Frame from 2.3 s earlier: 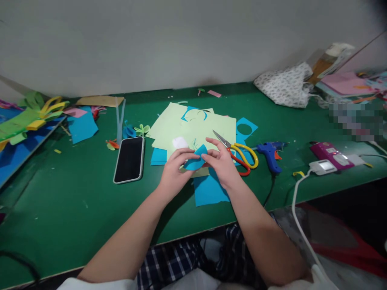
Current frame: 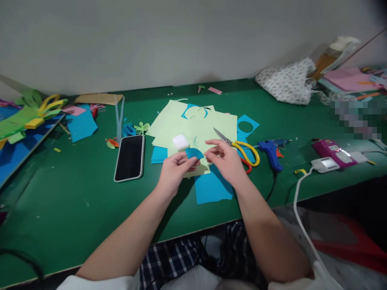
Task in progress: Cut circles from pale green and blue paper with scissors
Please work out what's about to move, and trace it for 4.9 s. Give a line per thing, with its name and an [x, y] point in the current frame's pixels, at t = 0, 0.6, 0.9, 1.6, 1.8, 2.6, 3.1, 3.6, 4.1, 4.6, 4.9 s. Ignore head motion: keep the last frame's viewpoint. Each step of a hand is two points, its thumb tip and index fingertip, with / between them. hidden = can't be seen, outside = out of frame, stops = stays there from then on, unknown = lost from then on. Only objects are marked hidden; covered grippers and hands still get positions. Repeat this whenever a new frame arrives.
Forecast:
blue paper circle: [194, 154] [188, 126] [188, 111] [224, 142] [226, 141] [226, 141] [225, 138] [223, 142] [224, 143] [213, 132] [186, 108]
scissors with red and yellow handles: [236, 149] [234, 145] [248, 131] [275, 136] [277, 136] [271, 135] [268, 137] [263, 135] [257, 138] [253, 138] [217, 151]
left hand: [198, 158]/[192, 160] [192, 133]/[176, 107] [200, 115]/[181, 99] [237, 147]/[223, 135] [235, 146]/[230, 132] [234, 145]/[227, 129] [228, 137]/[219, 146] [223, 139]/[218, 135] [229, 147]/[224, 126] [217, 136]/[207, 109] [190, 113]/[173, 85]
right hand: [207, 152]/[206, 143] [237, 152]/[236, 138] [231, 155]/[242, 121] [237, 142]/[250, 129] [239, 142]/[251, 129] [235, 143]/[248, 129] [232, 144]/[246, 130] [234, 140]/[244, 129] [226, 147]/[236, 134] [224, 144]/[233, 135] [205, 176]/[204, 142]

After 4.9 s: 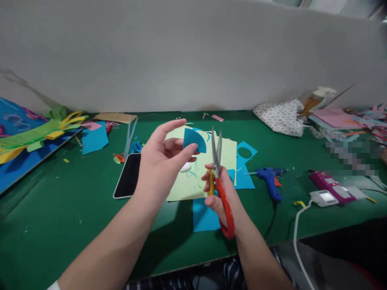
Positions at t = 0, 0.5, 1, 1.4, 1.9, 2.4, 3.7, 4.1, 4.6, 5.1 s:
scissors with red and yellow handles: [218, 179] [211, 183] stops
right hand: [205, 201]/[206, 167] [194, 208]/[201, 173] [192, 201]/[200, 173] [194, 200]/[201, 173] [192, 195]/[200, 174] [193, 189]/[201, 176] [196, 191]/[201, 178] [196, 193]/[202, 179] [196, 194]/[201, 178] [195, 196]/[201, 180]

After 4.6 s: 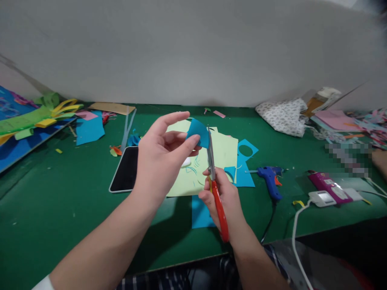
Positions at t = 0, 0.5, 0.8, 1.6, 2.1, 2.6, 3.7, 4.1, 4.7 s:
blue paper circle: [198, 133] [198, 132] [198, 134] [202, 139] [201, 139] [200, 138] [195, 136] [197, 133] [221, 155]
scissors with red and yellow handles: [213, 180] [213, 180] [212, 180] [213, 179] [212, 179] [213, 179] [213, 179] [236, 164] [238, 170]
left hand: [197, 138]/[190, 116] [197, 135]/[188, 116] [198, 138]/[189, 116] [201, 142]/[195, 120] [201, 141]/[193, 119] [199, 139]/[192, 118] [194, 133]/[190, 117] [200, 134]/[192, 125] [228, 157]/[218, 143]
right hand: [197, 191]/[203, 175] [196, 193]/[202, 177] [196, 203]/[202, 174] [200, 199]/[202, 174] [199, 198]/[202, 174] [199, 197]/[202, 176] [198, 187]/[203, 177] [228, 169]/[233, 161] [237, 160]/[229, 159]

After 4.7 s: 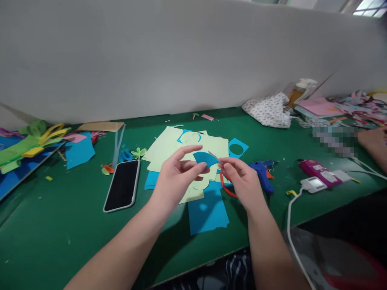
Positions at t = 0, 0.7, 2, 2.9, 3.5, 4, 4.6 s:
blue paper circle: [205, 160] [215, 168] [209, 161] [202, 164] [204, 163] [187, 155] [181, 159]
scissors with red and yellow handles: [225, 170] [225, 170] [225, 170] [225, 170] [225, 170] [227, 167] [210, 176]
left hand: [210, 161]/[201, 148] [212, 162]/[211, 159] [204, 155]/[203, 156] [203, 159]/[186, 133] [212, 168]/[208, 160] [194, 156]/[191, 152] [188, 157]/[188, 156]
right hand: [224, 161]/[218, 161] [217, 171]/[217, 174] [219, 173]/[215, 174] [224, 163]/[225, 149] [229, 161]/[231, 149] [232, 179]/[229, 161] [205, 212]/[199, 164]

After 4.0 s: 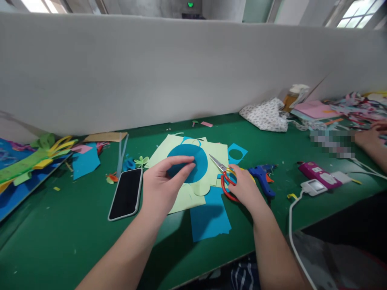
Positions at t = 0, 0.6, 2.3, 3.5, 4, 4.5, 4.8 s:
blue paper circle: [187, 163] [182, 167] [175, 170] [176, 170] [176, 170] [172, 167] [172, 167]
scissors with red and yellow handles: [227, 172] [208, 182] [207, 187] stops
left hand: [193, 164]/[191, 160] [188, 165]/[188, 164] [185, 164]/[186, 158] [185, 164]/[185, 156] [186, 164]/[185, 156] [182, 162]/[167, 133] [182, 162]/[168, 134]
right hand: [232, 184]/[229, 166] [205, 216]/[199, 170] [196, 216]/[196, 176] [200, 223]/[196, 175] [199, 221]/[195, 177] [199, 214]/[194, 179] [191, 219]/[194, 178]

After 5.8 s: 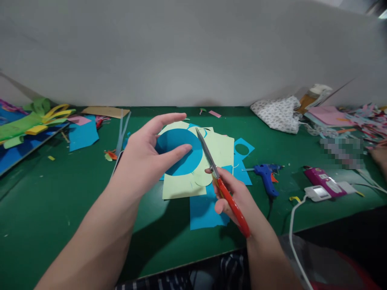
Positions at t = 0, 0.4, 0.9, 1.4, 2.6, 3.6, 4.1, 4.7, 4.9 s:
blue paper circle: [180, 151] [185, 155] [210, 174] [197, 164] [189, 164] [184, 160] [189, 161] [206, 171] [202, 171]
scissors with red and yellow handles: [218, 179] [222, 176] [248, 170] [233, 173] [224, 183] [224, 183] [234, 171] [244, 166] [235, 174]
left hand: [191, 145]/[185, 117] [197, 149]/[188, 113] [220, 166]/[212, 137] [208, 154]/[193, 116] [197, 152]/[184, 106] [197, 148]/[179, 105] [200, 149]/[198, 131] [216, 160]/[213, 143] [215, 163]/[212, 131]
right hand: [216, 209]/[205, 171] [216, 212]/[209, 160] [223, 175]/[232, 158] [230, 200]/[219, 159] [210, 213]/[206, 174] [211, 207]/[206, 179] [216, 185]/[219, 163] [231, 170]/[229, 157] [220, 192]/[220, 159]

